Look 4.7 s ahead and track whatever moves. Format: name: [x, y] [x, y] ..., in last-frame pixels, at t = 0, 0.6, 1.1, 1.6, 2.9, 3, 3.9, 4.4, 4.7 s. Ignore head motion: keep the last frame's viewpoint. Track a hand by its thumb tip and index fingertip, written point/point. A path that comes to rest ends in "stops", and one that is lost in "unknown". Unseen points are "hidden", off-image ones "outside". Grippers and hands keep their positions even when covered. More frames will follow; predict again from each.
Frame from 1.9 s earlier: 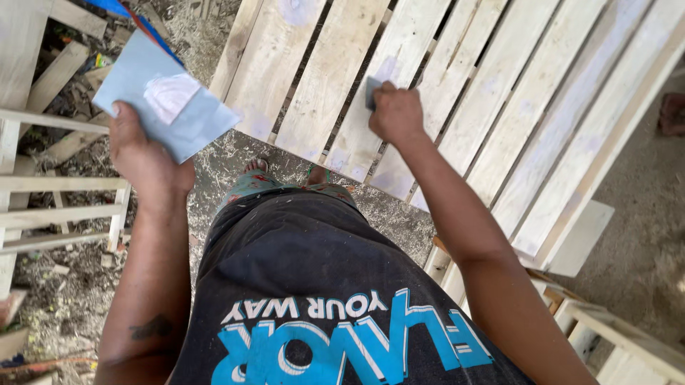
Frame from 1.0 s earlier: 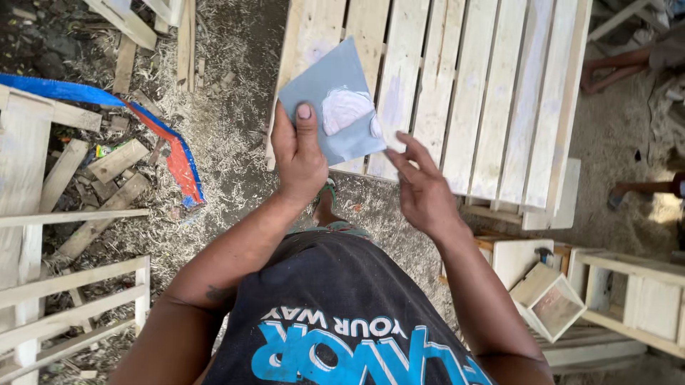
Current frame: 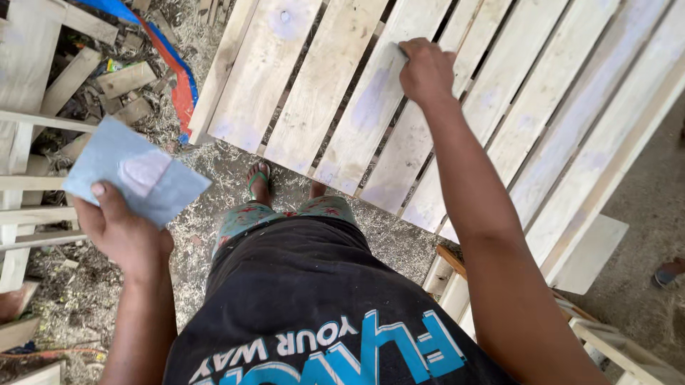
large blue-gray putty plate: [137, 173] [151, 163] [18, 171] [36, 120] [339, 85] [312, 90] [255, 169] [245, 191] [234, 204]
small gray putty scraper: [405, 50] [362, 144] [405, 33] [320, 155] [456, 123] [480, 75] [460, 50] [466, 56] [478, 81]
left hand: [93, 182]/[91, 161] [113, 169]/[114, 148] outside outside/[3, 97] [315, 68]/[316, 57] [287, 73]/[288, 56] [228, 165]/[233, 145] [216, 193]/[216, 167] [205, 207]/[209, 183]
right hand: [413, 67]/[401, 47] [357, 166]/[346, 139] [412, 42]/[403, 28] [329, 176]/[318, 153] [466, 140]/[438, 143] [484, 93]/[459, 97] [463, 70]/[447, 60] [476, 78]/[455, 82] [490, 98]/[467, 95]

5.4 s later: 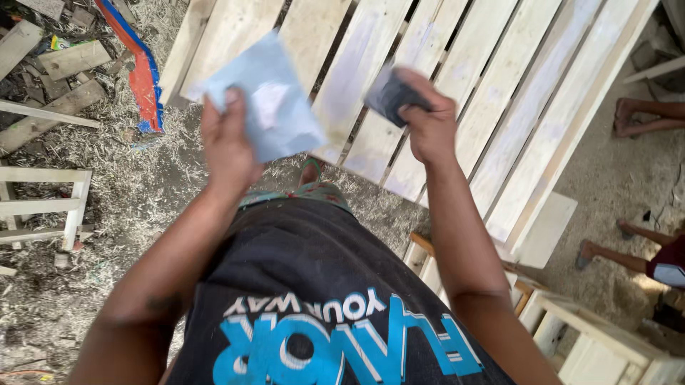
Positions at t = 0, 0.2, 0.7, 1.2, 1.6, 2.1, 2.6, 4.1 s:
large blue-gray putty plate: [265, 101] [257, 77] [167, 86] [242, 142] [250, 92] [283, 33] [207, 118] [238, 139]
small gray putty scraper: [394, 96] [338, 121] [268, 185] [304, 147] [317, 160] [430, 83] [420, 65] [408, 44]
left hand: [228, 93]/[234, 74] [214, 77]/[230, 54] [97, 77]/[130, 48] [195, 105]/[230, 95] [216, 60]/[247, 51] [255, 24]/[258, 7] [176, 115]/[175, 105] [207, 151]/[204, 138]
right hand: [401, 113]/[392, 79] [344, 149]/[351, 119] [287, 203]/[272, 166] [298, 138]/[281, 120] [327, 179]/[311, 173] [423, 94]/[406, 100] [417, 86]/[408, 81] [416, 50]/[412, 26]

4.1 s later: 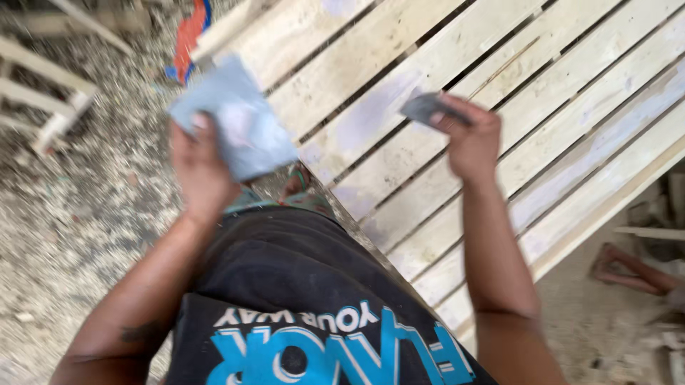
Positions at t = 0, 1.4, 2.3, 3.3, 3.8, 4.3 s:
large blue-gray putty plate: [236, 120] [184, 32] [115, 75] [85, 38] outside outside
small gray putty scraper: [428, 110] [447, 77] [430, 46] [316, 10] outside outside
left hand: [199, 117]/[204, 104] [151, 7]/[164, 4] [72, 58]/[86, 47] [19, 18]/[37, 1] outside outside
right hand: [433, 118]/[437, 97] [456, 86]/[447, 71] [441, 55]/[427, 39] [328, 23]/outside outside outside

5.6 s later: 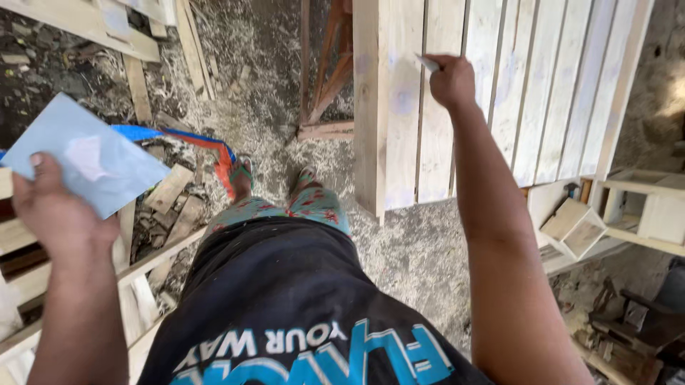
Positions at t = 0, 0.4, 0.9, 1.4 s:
large blue-gray putty plate: [84, 158] [47, 135] outside outside
small gray putty scraper: [429, 63] [409, 85] [413, 73] outside
left hand: [48, 156]/[49, 141] outside/[3, 106] outside outside
right hand: [439, 77]/[422, 63] [422, 98]/[410, 80] [426, 83]/[411, 63] outside

